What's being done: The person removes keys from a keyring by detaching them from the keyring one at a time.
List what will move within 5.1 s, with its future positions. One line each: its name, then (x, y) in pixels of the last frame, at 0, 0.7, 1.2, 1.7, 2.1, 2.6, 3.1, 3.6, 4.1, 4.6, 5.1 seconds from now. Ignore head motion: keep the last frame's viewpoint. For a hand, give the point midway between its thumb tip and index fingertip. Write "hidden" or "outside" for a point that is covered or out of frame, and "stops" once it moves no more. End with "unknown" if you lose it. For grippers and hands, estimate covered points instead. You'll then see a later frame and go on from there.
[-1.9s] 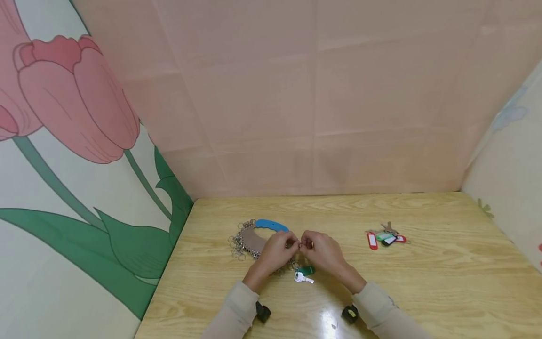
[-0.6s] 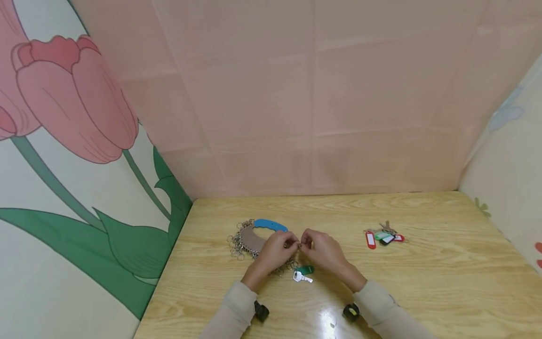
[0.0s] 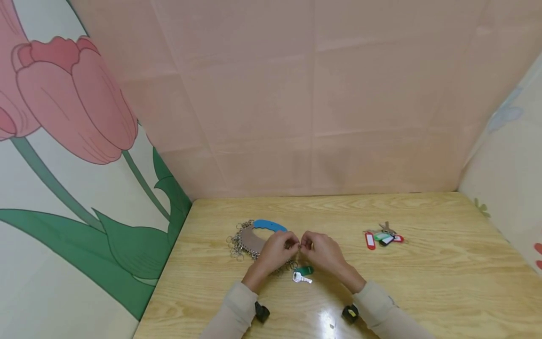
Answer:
key with yellow tag: (306, 254) (305, 254) (306, 255) (308, 256) (310, 257) (312, 255) (312, 253) (316, 248) (321, 244) (326, 241) (333, 238)
left hand: (310, 245) (309, 245) (309, 245) (308, 246) (309, 246) (308, 244) (306, 243) (303, 243) (300, 242) (297, 242) (295, 243)
right hand: (313, 249) (314, 248) (313, 247) (314, 246) (316, 246) (320, 244) (322, 242) (327, 239) (331, 235) (338, 232) (345, 229)

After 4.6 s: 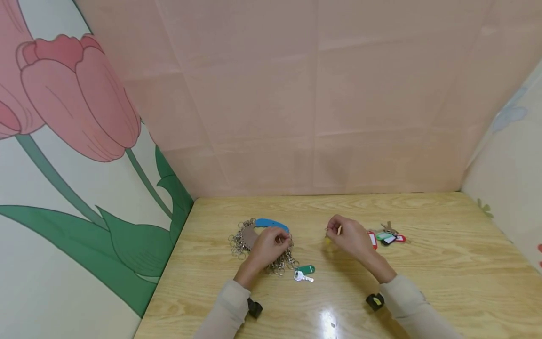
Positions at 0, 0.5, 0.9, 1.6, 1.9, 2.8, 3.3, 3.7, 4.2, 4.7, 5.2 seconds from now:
key with yellow tag: (328, 240) (335, 238) (341, 235) (351, 230) (357, 229) (367, 229) (376, 227) (379, 226) stops
right hand: (340, 232) (347, 229) (352, 226) (362, 222) (369, 220) (382, 223) (388, 230) (393, 234) (388, 233) (379, 233) (369, 236)

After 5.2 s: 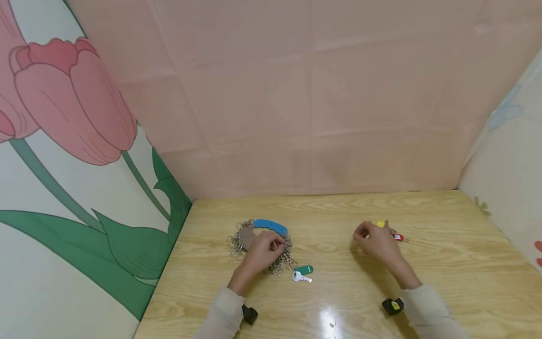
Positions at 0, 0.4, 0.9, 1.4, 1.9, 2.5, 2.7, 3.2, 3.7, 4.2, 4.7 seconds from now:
left hand: (295, 246) (297, 249) (302, 255) (304, 259) (306, 263) (307, 266) (307, 266) (307, 266) (306, 265) (308, 259) (307, 257)
right hand: (366, 236) (357, 238) (344, 243) (328, 252) (316, 263) (309, 269) (308, 271) (308, 272) (310, 271) (310, 263) (311, 259)

